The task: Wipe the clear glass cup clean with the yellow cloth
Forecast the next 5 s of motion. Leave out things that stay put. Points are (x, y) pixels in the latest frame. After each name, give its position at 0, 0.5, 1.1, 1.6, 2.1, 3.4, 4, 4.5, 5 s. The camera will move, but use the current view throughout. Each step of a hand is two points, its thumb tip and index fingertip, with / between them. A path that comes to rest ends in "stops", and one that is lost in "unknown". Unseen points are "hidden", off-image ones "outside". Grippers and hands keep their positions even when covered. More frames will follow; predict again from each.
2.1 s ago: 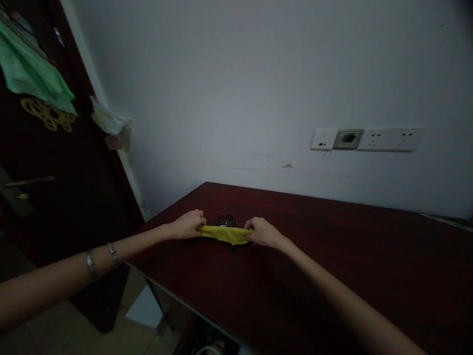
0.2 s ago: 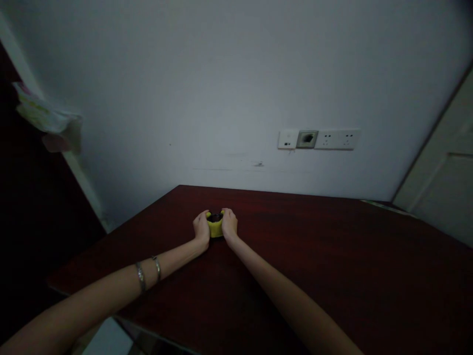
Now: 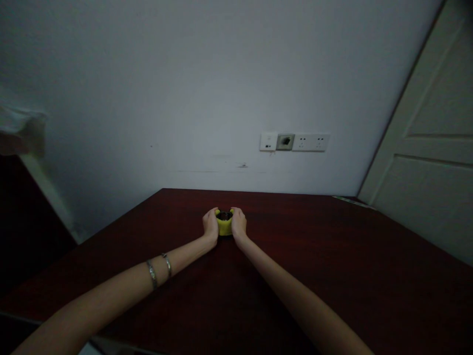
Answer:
yellow cloth with black trim: (225, 228) (274, 238) (268, 242) (269, 243) (268, 244) (277, 216) (292, 221) (312, 219) (311, 218)
clear glass cup: (225, 218) (276, 227) (270, 231) stops
left hand: (214, 211)/(219, 208) (261, 217)/(265, 214) (256, 222)/(261, 219) (257, 223)/(262, 220) (256, 223)/(261, 221) (273, 201)/(270, 199) (285, 212)/(285, 205) (271, 251)/(262, 222) (273, 248)/(263, 228)
right hand: (226, 213)/(228, 210) (289, 220)/(277, 215) (282, 222)/(271, 219) (282, 224)/(271, 220) (276, 221)/(271, 220) (284, 206)/(283, 208) (291, 219)/(286, 208) (310, 213)/(308, 213) (309, 214)/(306, 214)

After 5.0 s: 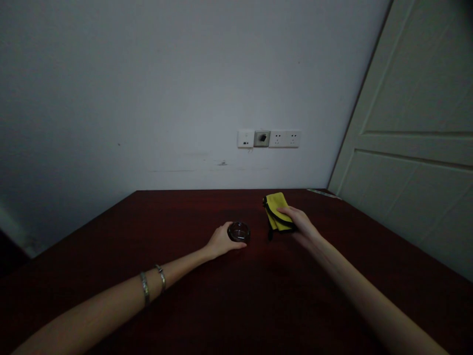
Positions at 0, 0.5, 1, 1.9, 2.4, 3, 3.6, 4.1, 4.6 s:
yellow cloth with black trim: (279, 213) (254, 196) (247, 206) (239, 212) (241, 216) (249, 199) (245, 206) (242, 220) (241, 217)
clear glass cup: (239, 233) (243, 212) (238, 215) (237, 212) (237, 214) (230, 211) (227, 215) (231, 228) (227, 219)
left hand: (245, 245)/(237, 226) (250, 224)/(239, 205) (249, 228)/(239, 208) (246, 226)/(235, 205) (247, 230)/(236, 205) (241, 223)/(228, 202) (221, 200)/(236, 206) (235, 207)/(242, 223) (230, 203)/(235, 212)
right hand: (277, 209)/(275, 209) (262, 204)/(253, 193) (252, 219)/(242, 218) (253, 224)/(241, 219) (243, 221)/(241, 224) (257, 199)/(249, 199) (254, 218)/(237, 208) (247, 237)/(234, 234) (244, 229)/(230, 221)

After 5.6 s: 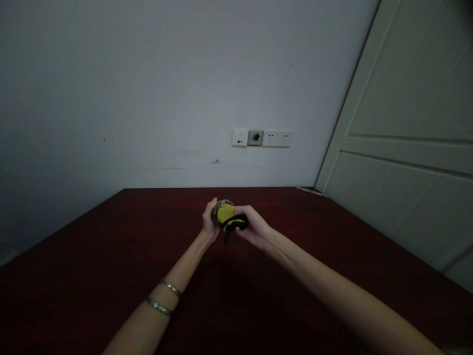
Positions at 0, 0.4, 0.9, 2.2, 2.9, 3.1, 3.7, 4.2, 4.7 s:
yellow cloth with black trim: (230, 218) (248, 204) (236, 222) hidden (247, 200) (244, 219) (240, 223) (238, 224) (240, 221)
clear glass cup: (222, 213) (225, 215) (228, 233) (230, 212) (234, 225) (230, 228) (231, 235) (230, 237) (229, 232)
left hand: (216, 199)/(226, 202) (221, 201)/(233, 211) (236, 215)/(242, 238) (223, 198)/(234, 202) (234, 205)/(244, 222) (237, 208)/(248, 233) (239, 213)/(246, 241) (238, 214)/(246, 241) (234, 213)/(243, 235)
right hand: (232, 215)/(227, 215) (253, 209)/(243, 194) (241, 241)/(227, 239) unknown

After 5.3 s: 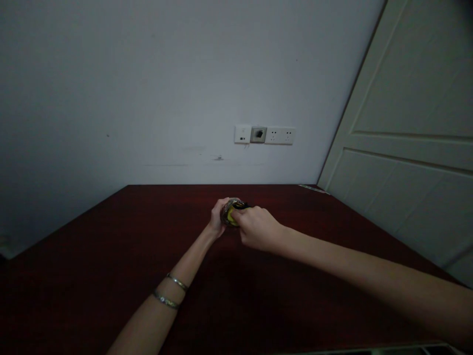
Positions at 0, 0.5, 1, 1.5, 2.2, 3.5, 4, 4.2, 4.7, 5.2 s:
yellow cloth with black trim: (234, 215) (236, 223) (256, 195) (254, 187) (250, 199) (252, 198) (240, 198) (240, 189) (251, 203) (244, 188)
clear glass cup: (231, 211) (230, 214) (224, 209) (237, 203) (237, 202) (240, 198) (236, 191) (235, 189) (239, 204) (240, 189)
left hand: (227, 199)/(238, 201) (225, 201)/(235, 204) (219, 197)/(233, 203) (239, 188)/(251, 204) (238, 191)/(245, 192) (244, 183)/(245, 191) (235, 180)/(243, 180) (233, 179)/(244, 177) (248, 185)/(251, 197) (240, 178)/(245, 178)
right hand: (243, 227)/(235, 223) (239, 218)/(234, 220) (260, 197)/(251, 185) (266, 198)/(252, 184) (252, 213)/(237, 208) (251, 210)/(241, 207) (236, 207)/(230, 193) (236, 204)/(228, 192) (250, 217)/(241, 214) (239, 206)/(233, 193)

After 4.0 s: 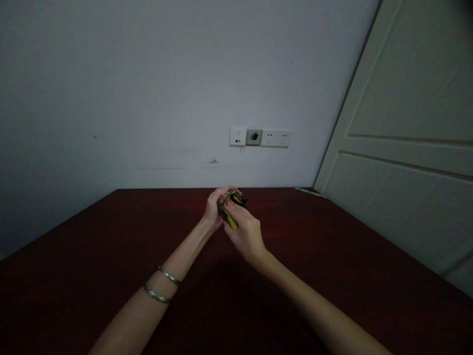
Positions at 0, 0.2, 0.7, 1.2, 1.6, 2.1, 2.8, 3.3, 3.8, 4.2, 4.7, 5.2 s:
yellow cloth with black trim: (233, 209) (232, 199) (245, 215) (237, 198) (243, 206) (242, 202) (241, 203) (244, 206) (229, 214) (245, 203) (239, 189) (236, 196)
clear glass cup: (228, 202) (226, 200) (232, 216) (233, 200) (228, 204) (229, 200) (228, 200) (234, 206) (227, 208) (225, 206) (224, 209) (231, 210)
left hand: (227, 189)/(235, 189) (224, 189)/(237, 186) (241, 195)/(245, 208) (232, 188)/(237, 187) (227, 181)/(245, 190) (227, 186)/(236, 190) (222, 188)/(238, 189) (236, 192)/(240, 197) (225, 193)/(232, 195) (222, 192)/(232, 196) (220, 191)/(237, 203) (229, 190)/(245, 207)
right hand: (228, 220)/(221, 205) (228, 217)/(220, 204) (243, 232)/(234, 227) (231, 219)/(225, 204) (242, 221)/(230, 215) (239, 213)/(225, 205) (236, 217)/(224, 211) (244, 221)/(229, 213) (224, 223)/(218, 206) (250, 208)/(243, 185) (245, 193)/(236, 177) (243, 198)/(232, 189)

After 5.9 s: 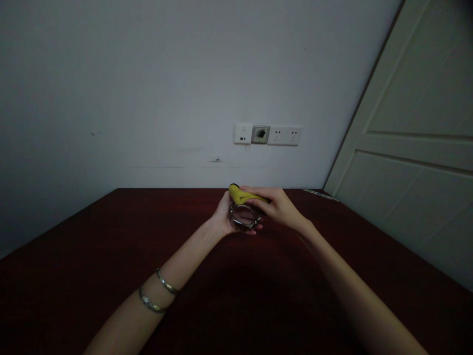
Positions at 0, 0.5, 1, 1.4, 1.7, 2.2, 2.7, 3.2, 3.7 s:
yellow cloth with black trim: (243, 195) (242, 199) (235, 203) (246, 188) (260, 180) (258, 184) (253, 186) (263, 183) (261, 191)
clear glass cup: (244, 216) (239, 210) (234, 201) (230, 194) (241, 188) (241, 193) (238, 190) (237, 186) (240, 191)
left hand: (239, 188)/(258, 206) (235, 192)/(249, 199) unknown
right hand: (249, 202)/(239, 191) (251, 204)/(239, 197) (244, 208)/(234, 202) (236, 206)/(242, 179) (251, 192)/(254, 171) (257, 192)/(252, 172) (255, 191)/(247, 181) (259, 184)/(252, 180) (260, 179)/(256, 186)

